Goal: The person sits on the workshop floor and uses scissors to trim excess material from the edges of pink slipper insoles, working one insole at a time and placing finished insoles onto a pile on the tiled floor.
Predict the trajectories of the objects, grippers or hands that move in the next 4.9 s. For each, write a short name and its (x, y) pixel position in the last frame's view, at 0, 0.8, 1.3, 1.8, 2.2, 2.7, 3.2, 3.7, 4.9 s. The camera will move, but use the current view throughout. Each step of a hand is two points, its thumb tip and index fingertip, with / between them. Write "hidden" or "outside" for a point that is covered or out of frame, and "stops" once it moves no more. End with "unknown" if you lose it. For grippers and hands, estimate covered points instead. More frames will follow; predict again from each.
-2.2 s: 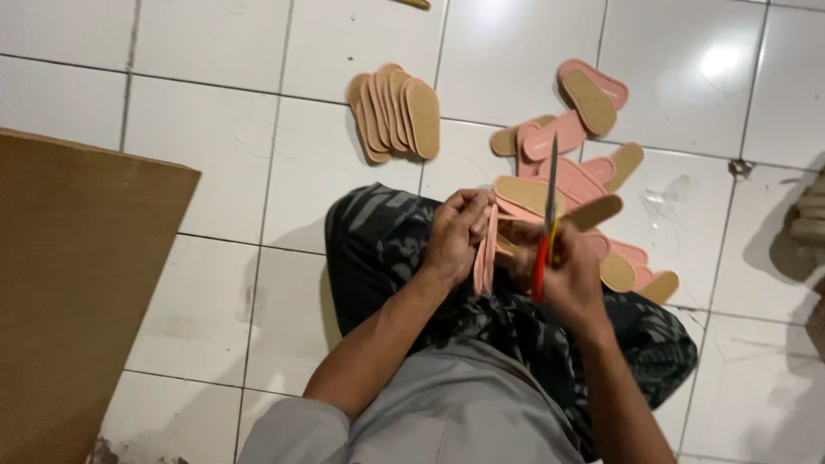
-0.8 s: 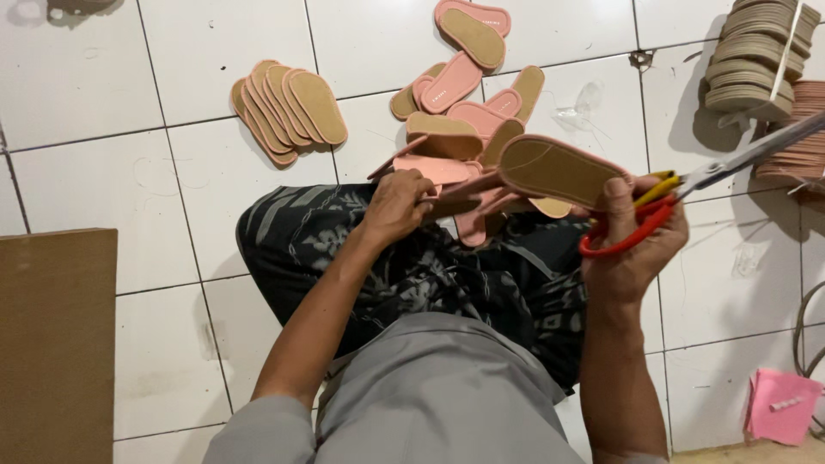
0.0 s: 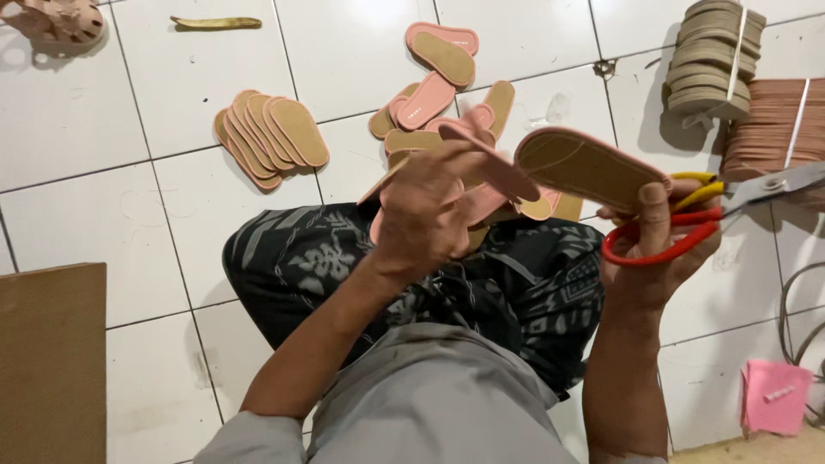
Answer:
red and yellow handled scissors: (724, 200) (620, 184) (584, 212) (521, 285) (519, 286) (522, 292) (522, 287) stops
pink insole with plain tan backing: (593, 171) (539, 173) (503, 194) (496, 194) (496, 198) stops
left hand: (480, 197)/(474, 156) (455, 199)/(485, 191) (444, 181)/(468, 195) (438, 174)/(461, 192) (439, 174)/(460, 197) stops
right hand: (656, 187)/(669, 185) (561, 195)/(556, 187) (558, 228)/(550, 219) (579, 297)/(506, 337) (576, 297)/(508, 339) (577, 297)/(511, 341) (579, 295)/(514, 341) (577, 293)/(506, 335) (572, 294)/(507, 339)

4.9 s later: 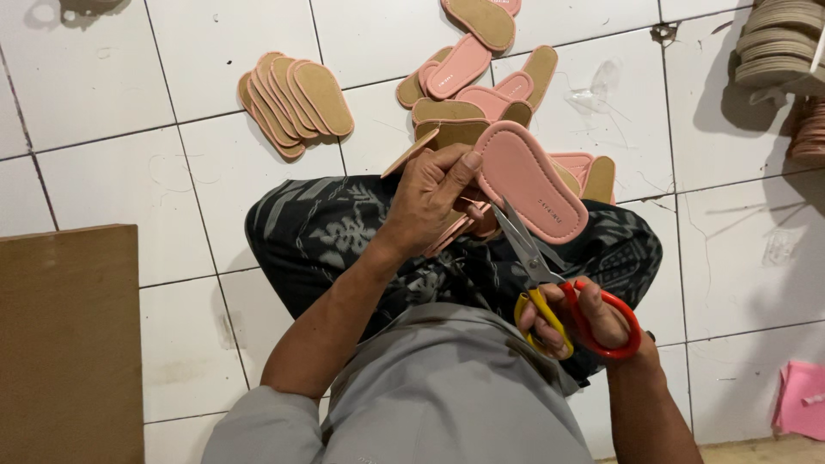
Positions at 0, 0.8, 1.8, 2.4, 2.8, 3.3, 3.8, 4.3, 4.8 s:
red and yellow handled scissors: (543, 271) (546, 273) (538, 266) (577, 252) (634, 188) (640, 192) (633, 192) (635, 207) (607, 196)
pink insole with plain tan backing: (530, 182) (527, 181) (532, 183) (523, 183) (531, 185) (531, 187) (530, 192) (530, 190) (526, 200)
left hand: (473, 154)/(496, 175) (472, 155)/(494, 177) (478, 156)/(498, 178) (462, 156)/(485, 178) (486, 204)/(504, 194) (481, 205)/(497, 178) (484, 187)/(492, 189) (491, 203)/(502, 198) (498, 203)/(510, 192)
right hand: (603, 283)/(528, 324) (587, 291)/(535, 322) (585, 280)/(527, 312) (612, 277)/(570, 276) (577, 213)/(568, 212) (580, 220)/(568, 216) (588, 225)/(563, 221) (575, 222)/(564, 220) (577, 223)/(569, 235)

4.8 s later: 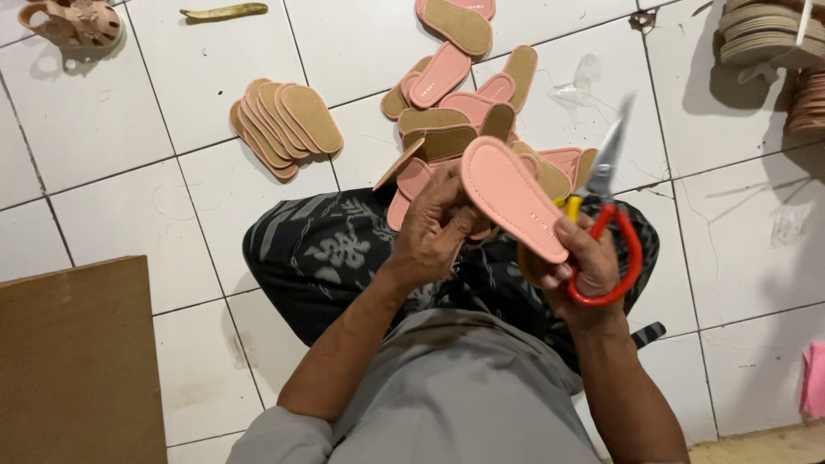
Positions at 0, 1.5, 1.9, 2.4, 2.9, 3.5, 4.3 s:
red and yellow handled scissors: (594, 191) (449, 107) (497, 232) (530, 215) (599, 183) (642, 179) (671, 195)
pink insole with plain tan backing: (516, 201) (376, 108) (310, 124) stops
pink insole with plain tan backing: hidden hidden (448, 245) (448, 245) (507, 252) (421, 139) (505, 205)
pink insole with streaked tan backing: hidden hidden (459, 219) (486, 218) (518, 186) (544, 178) (413, 258)
left hand: (482, 208)/(493, 195) (430, 189)/(437, 196) (423, 170)/(433, 175) (427, 173)/(439, 178) (495, 279)/(481, 197) (398, 171)/(429, 160) (467, 213)/(472, 208)
right hand: (568, 220)/(560, 233) (425, 140)/(429, 139) (474, 273)/(497, 242) (511, 222)/(520, 213) (550, 188)/(562, 193) (578, 185)/(590, 186) (632, 233)/(628, 185)

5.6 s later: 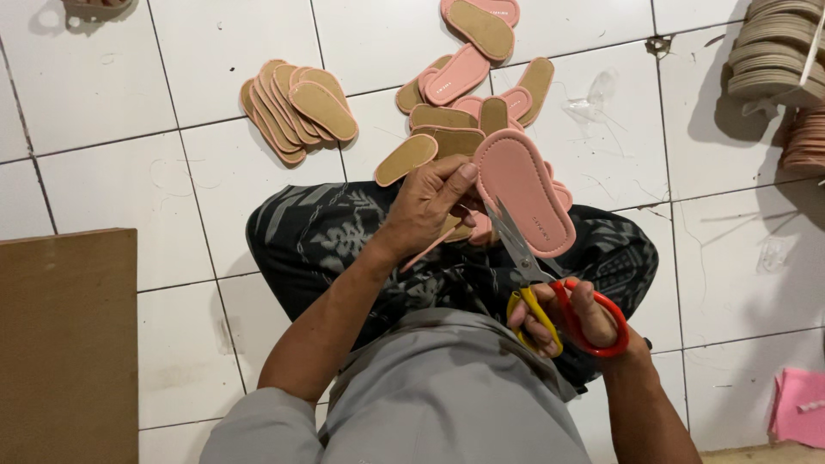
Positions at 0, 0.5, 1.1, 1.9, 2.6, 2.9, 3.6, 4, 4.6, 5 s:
red and yellow handled scissors: (532, 271) (533, 271) (531, 270) (528, 258) (603, 206) (563, 218) (555, 260) (555, 268) (567, 218) (485, 159)
pink insole with plain tan backing: (523, 192) (522, 195) (527, 193) (528, 193) (517, 206) (507, 214) (503, 211) (502, 213) (508, 197) (349, 122)
pink insole with streaked tan backing: (432, 247) (431, 248) (431, 256) (430, 264) (433, 264) (433, 264) (423, 266) (424, 270) (428, 267) (426, 250)
left hand: (469, 167)/(491, 182) (469, 169)/(488, 188) (468, 169)/(488, 188) (470, 171)/(494, 177) (479, 205)/(492, 207) (488, 202)/(497, 210) (484, 192)/(487, 201) (480, 194)/(487, 201) (460, 198)/(471, 193) (425, 185)/(437, 187)
right hand: (593, 283)/(517, 325) (595, 283)/(524, 327) (591, 284)/(518, 323) (590, 270)/(519, 317) (569, 238)/(546, 235) (552, 239)/(533, 249) (582, 289)/(545, 298) (605, 275)/(540, 317) (527, 237)/(534, 235) (452, 176)/(465, 172)

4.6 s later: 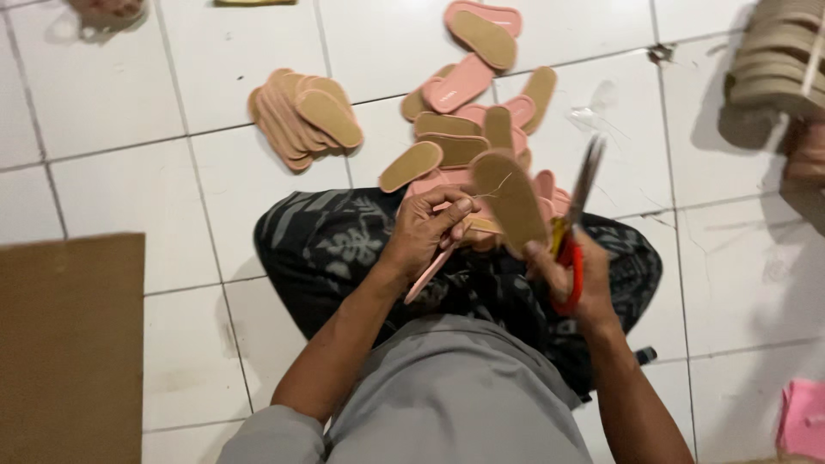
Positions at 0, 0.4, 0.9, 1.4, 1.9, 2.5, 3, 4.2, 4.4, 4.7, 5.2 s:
red and yellow handled scissors: (570, 226) (488, 166) (589, 227) (653, 206) (669, 213) (665, 179) (622, 120) (558, 298) (544, 297) stops
pink insole with plain tan backing: (511, 204) (354, 130) (335, 136) (335, 136) (326, 111) (326, 89) (326, 72) stops
pink insole with streaked tan backing: (431, 273) (429, 256) (509, 238) (547, 235) (565, 212) (555, 194) (518, 155) (526, 195) (528, 203) (530, 207) (531, 212)
pink insole with tan backing: hidden hidden hidden hidden hidden hidden hidden (467, 271) (490, 268) (445, 277) (432, 271)
left hand: (463, 205)/(474, 200) (428, 192)/(440, 193) (457, 154)/(466, 151) (469, 201)/(492, 193) (356, 158)/(377, 123) (343, 119)/(262, 89) (449, 139)/(464, 114) (457, 161)/(479, 181) (464, 168)/(485, 190) (467, 172)/(487, 194) (471, 174)/(491, 201)
right hand: (529, 244)/(536, 241) (455, 183)/(468, 179) (539, 251)/(546, 236) (600, 240)/(599, 231) (601, 260)/(599, 247) (607, 226)/(600, 217) (621, 166)/(575, 168) (617, 315)/(535, 346) (610, 315)/(527, 346) (611, 313)/(525, 347) (613, 306)/(529, 346)

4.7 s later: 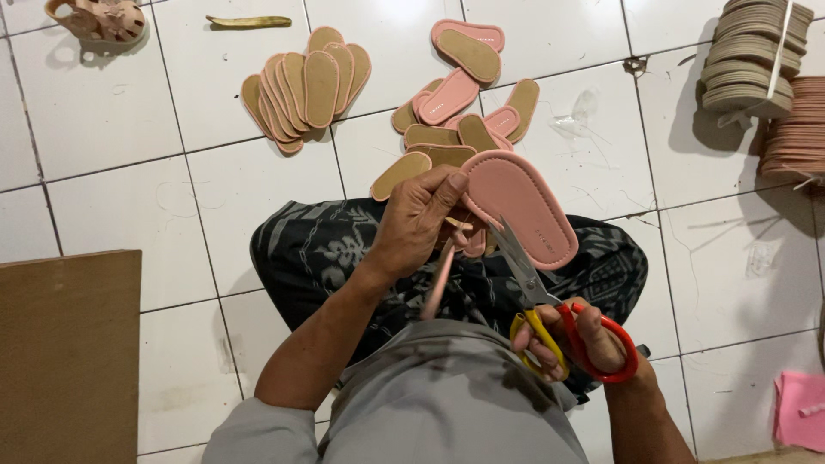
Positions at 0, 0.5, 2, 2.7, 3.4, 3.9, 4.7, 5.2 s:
red and yellow handled scissors: (536, 294) (536, 292) (610, 227) (549, 294) (565, 262) (501, 121) (591, 196) (631, 203)
pink insole with streaked tan backing: (518, 209) (520, 213) (523, 217) (492, 219) (495, 221) (424, 110) (340, 91) (340, 91)
pink insole with tan backing: (440, 280) (427, 274) (472, 282) (428, 276) (424, 281) (411, 278) (499, 232) (525, 206)
left hand: (457, 177)/(478, 198) (461, 179)/(482, 204) (484, 233)/(492, 227) (480, 204)/(478, 214) (471, 206)/(473, 214) (419, 206)/(430, 212) (449, 243)/(463, 202) (427, 182)/(476, 183)
right hand: (601, 308)/(521, 347) (603, 303)/(525, 347) (561, 252)/(553, 261) (594, 313)/(532, 327) (561, 288)/(535, 283) (465, 145)/(464, 153) (546, 227)/(549, 215) (578, 224)/(577, 240)

